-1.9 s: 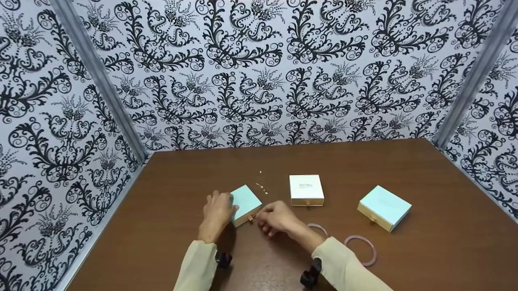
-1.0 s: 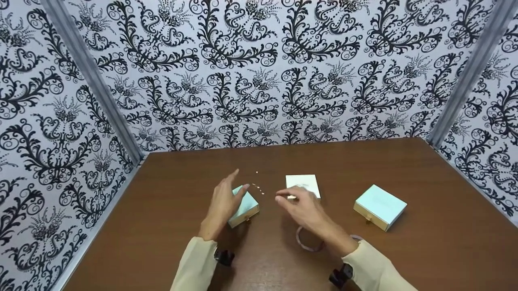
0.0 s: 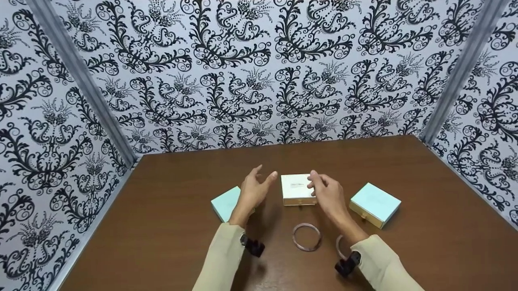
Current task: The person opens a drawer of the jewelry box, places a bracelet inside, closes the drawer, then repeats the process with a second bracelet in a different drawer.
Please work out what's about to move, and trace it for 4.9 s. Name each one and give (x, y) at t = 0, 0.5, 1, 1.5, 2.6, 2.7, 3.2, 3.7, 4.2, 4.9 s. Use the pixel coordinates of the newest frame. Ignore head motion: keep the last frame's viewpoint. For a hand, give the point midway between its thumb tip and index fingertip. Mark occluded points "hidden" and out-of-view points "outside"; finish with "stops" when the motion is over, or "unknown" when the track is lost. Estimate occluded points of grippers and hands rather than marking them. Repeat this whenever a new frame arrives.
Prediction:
left hand: (270, 171) (279, 180) (283, 183) (288, 187) stops
right hand: (311, 179) (309, 186) (308, 196) (305, 202) (301, 210) (301, 211) (301, 212) stops

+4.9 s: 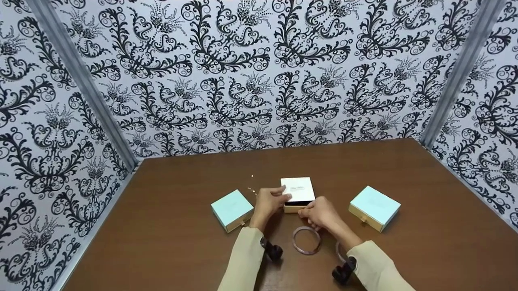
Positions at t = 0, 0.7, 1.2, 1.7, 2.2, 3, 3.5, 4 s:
right hand: (302, 218) (301, 219) (301, 221) (301, 223) (303, 225) (305, 228) stops

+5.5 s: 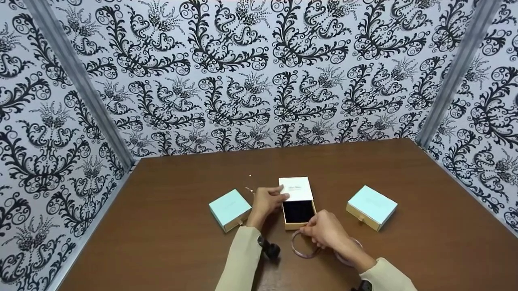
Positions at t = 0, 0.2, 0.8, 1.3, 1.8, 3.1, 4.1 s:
pale purple bangle bracelet: (305, 244) (305, 244) (305, 244) (305, 244) (305, 245) (306, 243) (303, 232)
right hand: (305, 236) (304, 236) (303, 237) (309, 236) (314, 239) (319, 240) (317, 230)

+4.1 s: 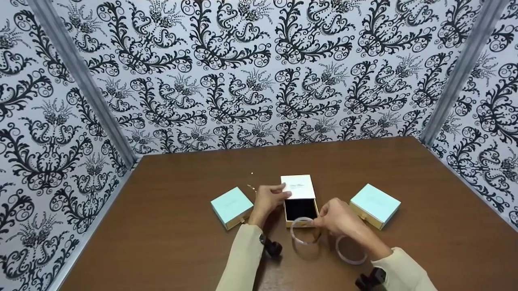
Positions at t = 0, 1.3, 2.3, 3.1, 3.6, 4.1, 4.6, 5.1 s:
pale purple bangle bracelet: (305, 230) (301, 210) (300, 208) stops
right hand: (319, 228) (315, 211) (313, 209) (309, 207) (309, 219) (310, 229) (305, 232) (305, 232)

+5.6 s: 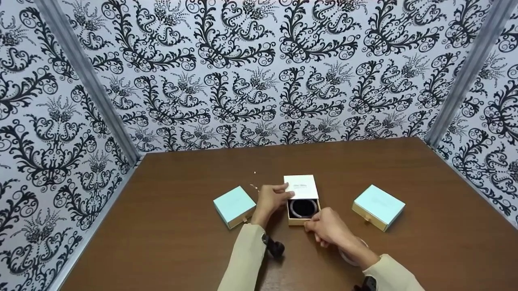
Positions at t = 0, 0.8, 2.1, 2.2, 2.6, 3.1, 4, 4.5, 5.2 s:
right hand: (308, 231) (307, 227) (305, 220) (304, 220) (304, 218) (303, 215) (302, 212) stops

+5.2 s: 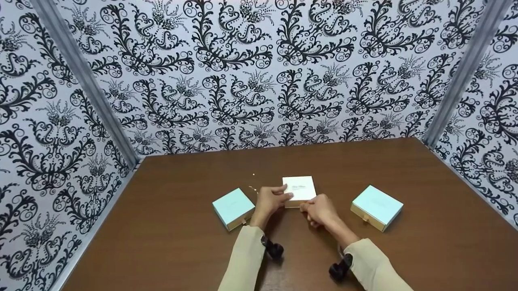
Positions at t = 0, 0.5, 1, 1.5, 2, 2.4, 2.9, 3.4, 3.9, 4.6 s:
left hand: (292, 192) (292, 191) (292, 193) (288, 192) (301, 193) (320, 193) (346, 210) (361, 216) (365, 223) (367, 224)
right hand: (303, 212) (303, 211) (303, 211) (310, 204) (335, 189) (350, 187) (367, 188) (376, 187) (382, 192) (380, 195)

